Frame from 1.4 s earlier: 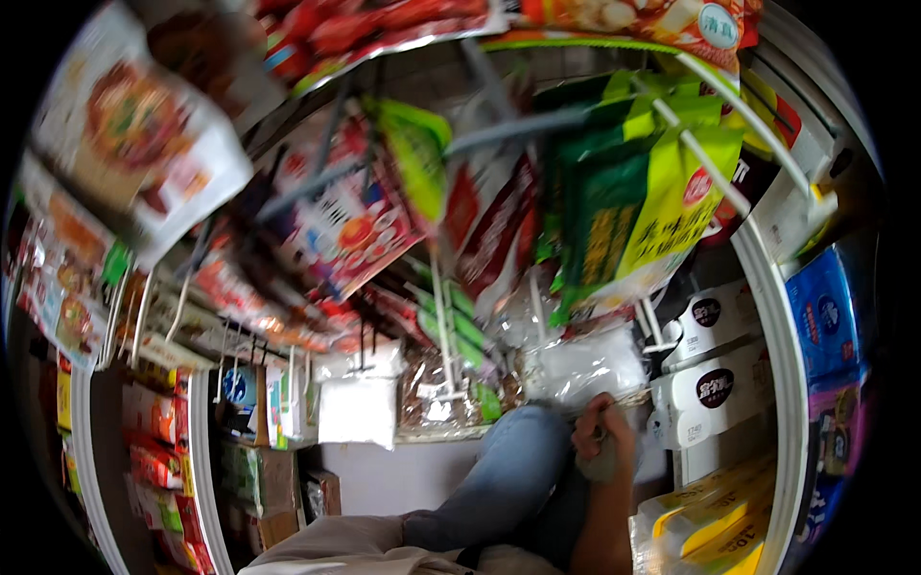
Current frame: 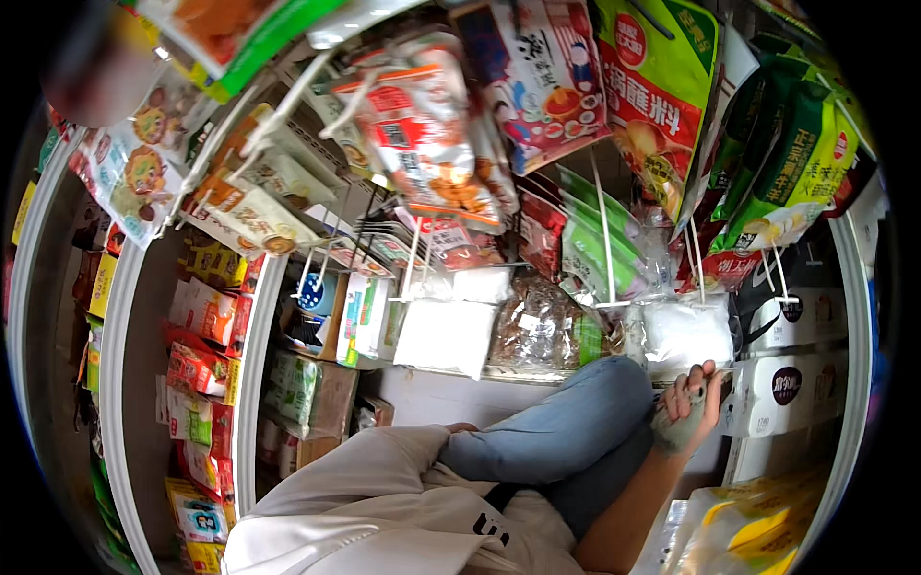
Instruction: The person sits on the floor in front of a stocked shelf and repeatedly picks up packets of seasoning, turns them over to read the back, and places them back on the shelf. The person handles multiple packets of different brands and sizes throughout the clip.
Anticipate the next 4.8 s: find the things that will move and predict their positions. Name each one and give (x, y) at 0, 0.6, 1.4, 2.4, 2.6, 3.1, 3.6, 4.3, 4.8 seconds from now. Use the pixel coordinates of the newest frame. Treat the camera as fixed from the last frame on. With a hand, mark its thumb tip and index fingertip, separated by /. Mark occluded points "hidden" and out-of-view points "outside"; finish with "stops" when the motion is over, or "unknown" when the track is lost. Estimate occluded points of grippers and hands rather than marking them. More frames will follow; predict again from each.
cream and orange hot pot dipping sauce packet: (256, 216) (256, 216) (296, 184) (394, 386) (504, 423) (562, 464) (594, 452) (572, 464) (572, 463)
bunch of cream and orange sauce packets: (265, 201) (265, 201) (293, 157) (407, 387) (513, 426) (568, 468) (600, 457) (576, 468) (576, 468)
gray-green cloth: (676, 427) (695, 415) (680, 410) (653, 430) (584, 495) hidden hidden (562, 554) (579, 537)
left hand: (494, 442)/(492, 443) (352, 324)/(346, 313) (296, 173)/(291, 147) (396, 361)/(413, 331) (507, 395)/(524, 383) (571, 454)/(580, 425) (558, 480)/(576, 416) (522, 474)/(553, 427) (541, 445)/(554, 425)
right hand: (722, 376)/(707, 366) (736, 368)/(725, 355) (720, 359)/(707, 349) (682, 372)/(658, 370) (586, 450)/(578, 442) (552, 511)/(562, 486) (570, 506)/(580, 480) (566, 507)/(576, 501) (586, 493)/(596, 506)

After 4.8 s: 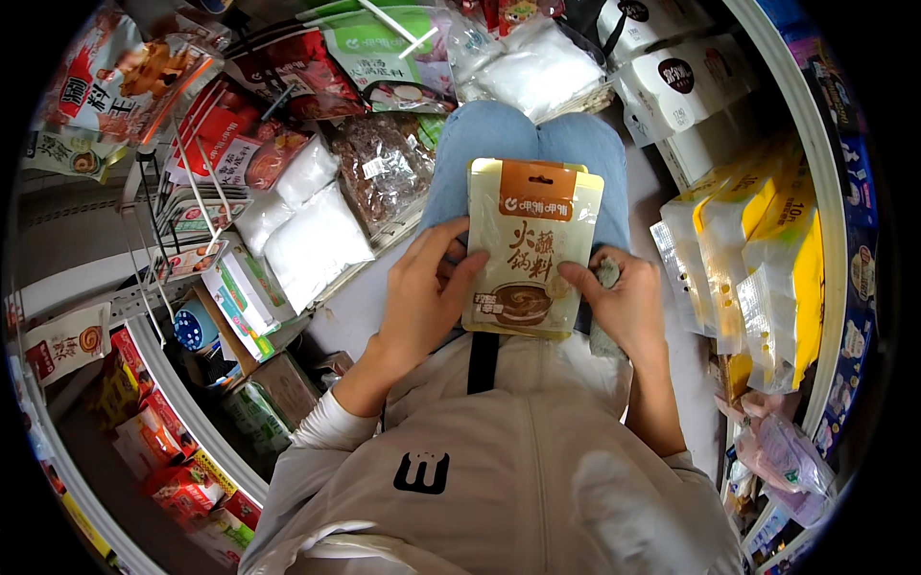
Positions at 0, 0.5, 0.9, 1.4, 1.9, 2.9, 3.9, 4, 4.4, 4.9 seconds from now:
cream and orange hot pot dipping sauce packet: (527, 249) (529, 245) (536, 224) (525, 219) (587, 229) (600, 212) (599, 213) (599, 212) (629, 226) (631, 278)
cream and orange hot pot dipping sauce packet: hidden hidden (511, 245) (511, 245) (511, 245) (511, 245) (511, 245) (518, 250) (520, 247) (555, 267)
bunch of cream and orange sauce packets: (535, 252) (523, 250) hidden hidden hidden hidden hidden hidden hidden (513, 247)
gray-green cloth: (604, 316) (610, 308) (615, 290) (609, 298) hidden hidden hidden hidden hidden hidden
left hand: (478, 258)/(472, 227) (479, 247)/(464, 246) (496, 262)/(462, 207) (501, 281)/(470, 210) (587, 354)/(603, 347) (515, 278)/(511, 248) (460, 260)/(453, 237) (464, 265)/(461, 238) (469, 273)/(461, 243) (548, 327)/(552, 284)
right hand: (569, 268)/(591, 274) (576, 250)/(592, 271) (593, 220)/(601, 242) (586, 234)/(604, 226) (693, 240)/(602, 184) (698, 213)/(609, 166) (698, 211)/(615, 161) (697, 212)/(615, 162) (726, 233)/(646, 179) (680, 290)/(634, 276)

